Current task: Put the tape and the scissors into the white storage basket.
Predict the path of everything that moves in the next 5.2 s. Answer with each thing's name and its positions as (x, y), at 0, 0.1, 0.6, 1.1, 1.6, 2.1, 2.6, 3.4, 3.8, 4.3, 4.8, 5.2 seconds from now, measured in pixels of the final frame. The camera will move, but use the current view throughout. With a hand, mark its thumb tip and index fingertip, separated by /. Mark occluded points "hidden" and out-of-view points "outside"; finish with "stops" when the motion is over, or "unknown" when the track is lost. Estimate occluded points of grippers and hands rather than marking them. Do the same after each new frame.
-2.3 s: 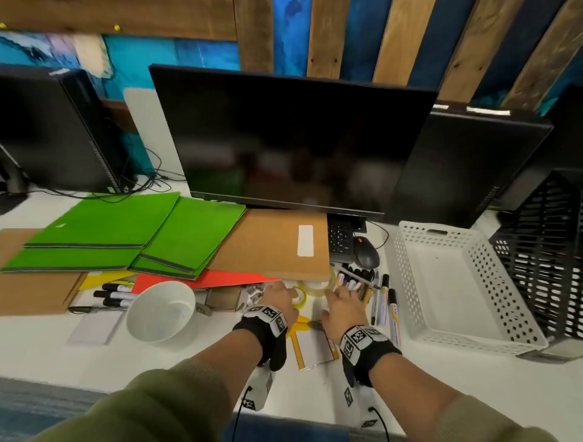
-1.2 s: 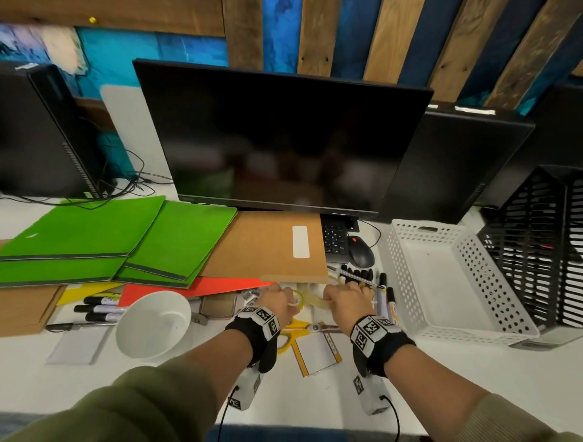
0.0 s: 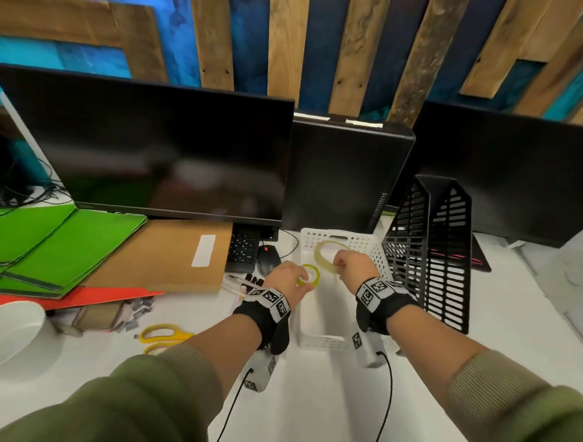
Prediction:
small yellow tape roll: (310, 275) (310, 273) (306, 275) (306, 275) (327, 263) (318, 260) stops
large clear tape roll: (331, 255) (331, 253) (316, 257) (314, 259) (318, 261) stops
yellow-handled scissors: (175, 339) (175, 339) (175, 339) (175, 339) (175, 339) (175, 339) (175, 339) (175, 339) (175, 339) (182, 340) (169, 329) (171, 327)
white card with orange edges: (208, 364) (208, 364) (208, 364) (208, 364) (208, 364) (208, 364) (208, 364) (208, 364) (208, 364) (208, 364) (192, 365) (209, 358)
left hand: (311, 282)/(306, 276) (313, 279)/(307, 274) (309, 279)/(302, 273) (310, 279)/(304, 270) (302, 283)/(298, 265) (300, 292)/(299, 261) (301, 287)/(300, 262) (208, 303)/(218, 298) (162, 332)/(176, 320) (172, 346)/(183, 338) (163, 334)/(164, 322) (176, 331)/(176, 325)
right hand: (346, 269)/(335, 264) (345, 263)/(334, 262) (330, 270)/(322, 262) (320, 264)/(317, 265) (332, 266)/(336, 263) (322, 266)/(331, 255) (325, 251)/(328, 252) (252, 262)/(248, 267) (208, 322)/(206, 317) (205, 344)/(205, 342) (192, 359)/(187, 329) (199, 367)/(216, 334)

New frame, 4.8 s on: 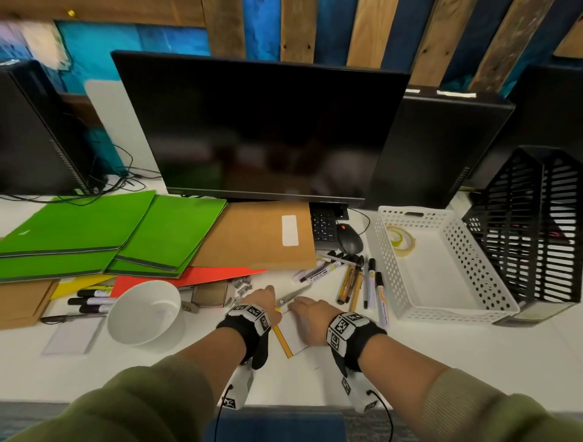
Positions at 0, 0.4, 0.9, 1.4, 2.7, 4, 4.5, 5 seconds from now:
yellow-handled scissors: (280, 303) (284, 302) (333, 290) (393, 282) (430, 258) hidden hidden (448, 276)
white card with orange edges: (291, 336) (305, 330) (343, 280) (404, 250) hidden (410, 270) stops
left hand: (274, 308)/(268, 298) (288, 305)/(281, 301) (333, 282)/(325, 270) (386, 263)/(375, 262) (419, 246)/(408, 245) (388, 262)/(384, 239) (391, 262)/(388, 238) (394, 262)/(387, 238)
right hand: (305, 331)/(290, 304) (311, 338)/(316, 308) (373, 272)/(361, 268) (435, 257)/(426, 248) (429, 272)/(424, 266) unknown

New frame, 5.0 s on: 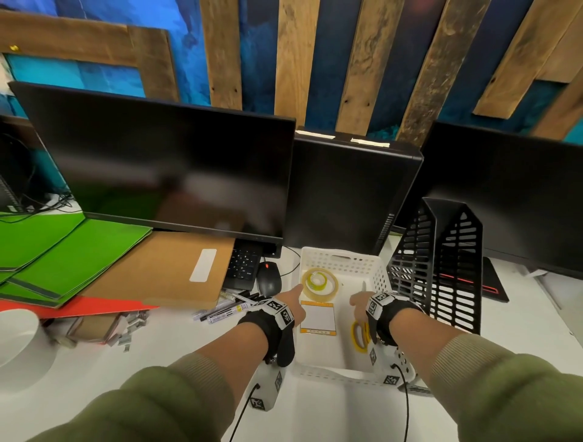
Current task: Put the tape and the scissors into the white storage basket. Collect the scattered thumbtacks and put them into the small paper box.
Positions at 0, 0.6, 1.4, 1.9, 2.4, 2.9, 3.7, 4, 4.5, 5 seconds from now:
small cardboard box: (92, 327) (92, 327) (92, 327) (90, 328) (107, 333) (108, 333) (109, 341) (108, 340) (107, 342) (103, 344)
small grey metal fasteners: (130, 325) (130, 325) (130, 325) (130, 325) (130, 325) (130, 325) (119, 337) (118, 326) stops
left hand: (294, 308)/(298, 282) (271, 307)/(272, 298) (133, 344)/(137, 328) (85, 358)/(95, 326) (98, 365)/(114, 342) (93, 364)/(108, 339) (93, 358)/(106, 337) (90, 358)/(102, 338) (83, 357)/(95, 339) (70, 357)/(75, 330)
right hand: (357, 310)/(357, 301) (311, 292)/(308, 289) (181, 339)/(181, 333) (132, 366)/(144, 335) (130, 362)/(138, 328) (130, 356)/(133, 325) (121, 344)/(118, 340) (103, 354)/(107, 345) (144, 335)/(139, 313) (142, 334)/(142, 316)

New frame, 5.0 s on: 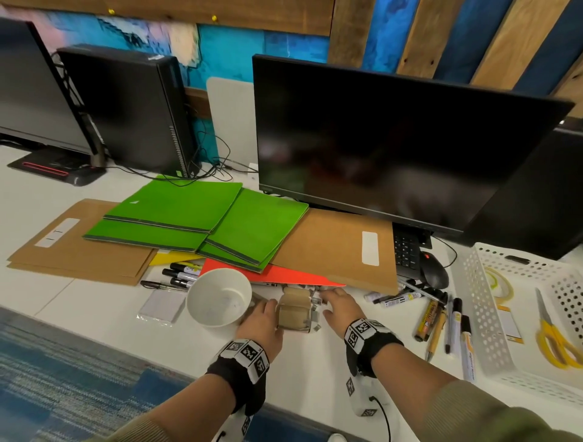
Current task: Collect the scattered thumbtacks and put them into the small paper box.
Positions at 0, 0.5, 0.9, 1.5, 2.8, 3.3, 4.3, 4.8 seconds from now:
small cardboard box: (294, 311) (295, 311) (298, 312) (295, 325) (304, 341) (304, 341) (297, 340) (296, 335)
small grey metal fasteners: (316, 300) (317, 301) (315, 311) (320, 312) (316, 318) (318, 313) (305, 317) (310, 292)
left hand: (280, 319)/(277, 296) (283, 320)/(282, 290) (294, 327)/(292, 298) (301, 341)/(293, 309) (303, 310)/(308, 301) (309, 316)/(309, 304) (290, 330)/(294, 332) (299, 359)/(293, 319)
right hand: (326, 308)/(318, 290) (324, 306)/(320, 298) (311, 313)/(307, 303) (323, 311)/(317, 306) (320, 324)/(320, 319) (324, 312)/(322, 311) (311, 317)/(306, 315) (322, 308)/(316, 300)

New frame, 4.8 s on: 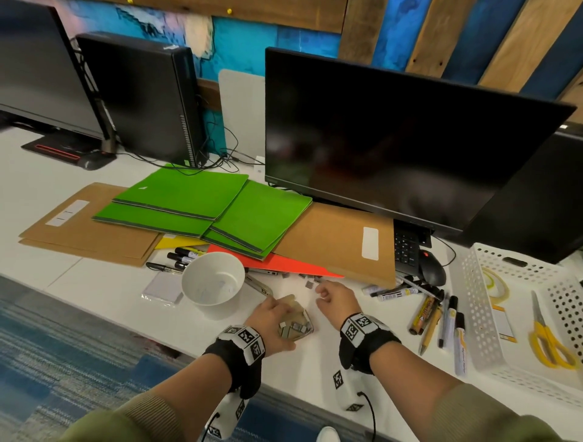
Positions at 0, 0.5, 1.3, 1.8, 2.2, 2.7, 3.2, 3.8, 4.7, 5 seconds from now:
small cardboard box: (294, 322) (310, 325) (310, 325) (310, 323) (308, 321) (315, 327) stops
small grey metal fasteners: (311, 283) (311, 283) (329, 302) (323, 310) (325, 324) hidden hidden hidden (321, 273) (321, 273)
brown folder with white label: (339, 242) (339, 242) (339, 242) (339, 242) (339, 242) (339, 242) (339, 242) (339, 242) (343, 227) (342, 227)
left hand: (296, 344)/(292, 307) (315, 316)/(304, 292) (317, 301)/(310, 282) (304, 327)/(308, 313) (309, 339)/(310, 333) (307, 311)/(299, 289) (313, 307)/(296, 288) (308, 303)/(297, 284) (314, 290)/(304, 273) (317, 294)/(306, 277)
right hand: (320, 298)/(315, 289) (325, 297)/(315, 275) (337, 304)/(333, 306) (330, 314)/(327, 315) (323, 326)/(317, 324) (330, 307)/(322, 285) (315, 294)/(305, 271) (327, 309)/(317, 289) (352, 274)/(333, 247) (355, 274)/(335, 248)

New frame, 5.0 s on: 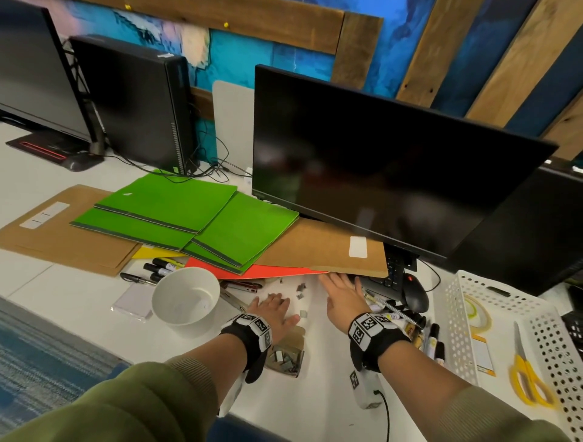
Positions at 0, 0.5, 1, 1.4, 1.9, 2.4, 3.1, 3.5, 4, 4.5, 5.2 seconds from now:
small grey metal fasteners: (301, 293) (301, 293) (293, 303) (291, 306) (289, 309) (306, 321) stops
left hand: (295, 316)/(286, 296) (283, 305)/(280, 274) (271, 290)/(280, 258) (271, 294)/(279, 262) (269, 301)/(279, 272) (286, 320)/(289, 294) (281, 322)/(291, 321) (280, 326)/(284, 325) (292, 359)/(293, 354) (283, 329)/(291, 326) (294, 321)/(297, 313)
right hand: (335, 297)/(316, 269) (330, 295)/(316, 266) (291, 304)/(294, 282) (274, 301)/(279, 277) (300, 325)/(288, 306) (328, 322)/(320, 304) (327, 329)/(322, 326) (298, 357)/(297, 356) (303, 360)/(301, 355) (320, 339)/(308, 326) (318, 334)/(317, 334)

